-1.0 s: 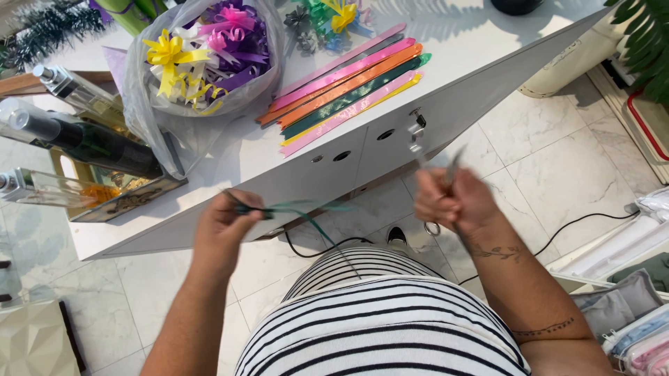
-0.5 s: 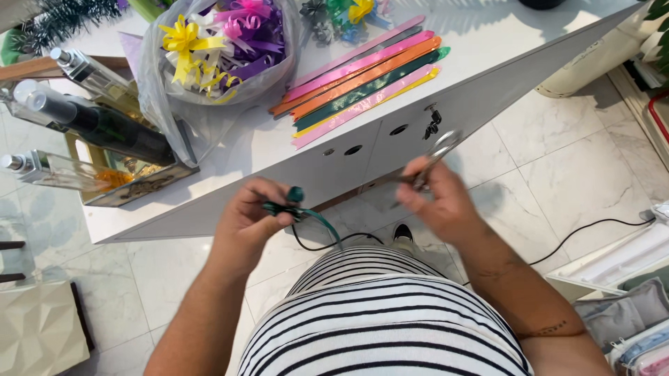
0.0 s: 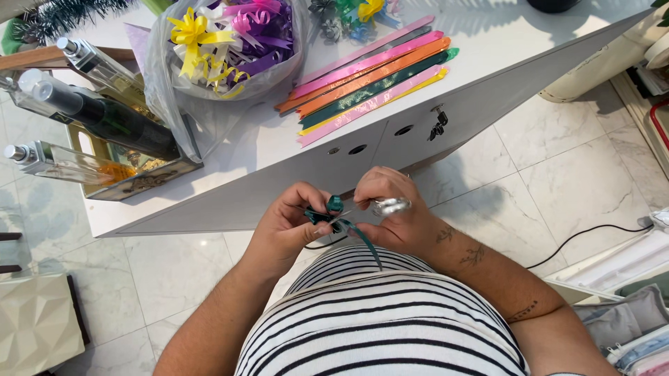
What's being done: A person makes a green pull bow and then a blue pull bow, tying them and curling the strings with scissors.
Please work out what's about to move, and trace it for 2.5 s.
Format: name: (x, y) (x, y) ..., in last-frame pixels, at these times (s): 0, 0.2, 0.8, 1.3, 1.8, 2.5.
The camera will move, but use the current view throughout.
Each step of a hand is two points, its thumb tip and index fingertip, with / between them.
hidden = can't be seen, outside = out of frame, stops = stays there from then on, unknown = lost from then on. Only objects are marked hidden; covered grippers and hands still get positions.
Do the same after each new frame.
dark green ribbon pull bow: (328, 214) (330, 211) (326, 188) (276, 165) (359, 137) (410, 131)
silver metal scissors: (374, 207) (365, 202) (410, 194) (570, 168) (489, 14) outside
left hand: (332, 226)/(319, 210) (338, 223)/(324, 209) (332, 198)/(321, 186) (279, 172)/(266, 164) (360, 149)/(346, 130) (409, 143)/(402, 134)
right hand: (347, 229)/(354, 200) (345, 223)/(351, 208) (424, 212)/(412, 214) (567, 162)/(565, 185) (481, 19)/outside (433, 123)/(417, 111)

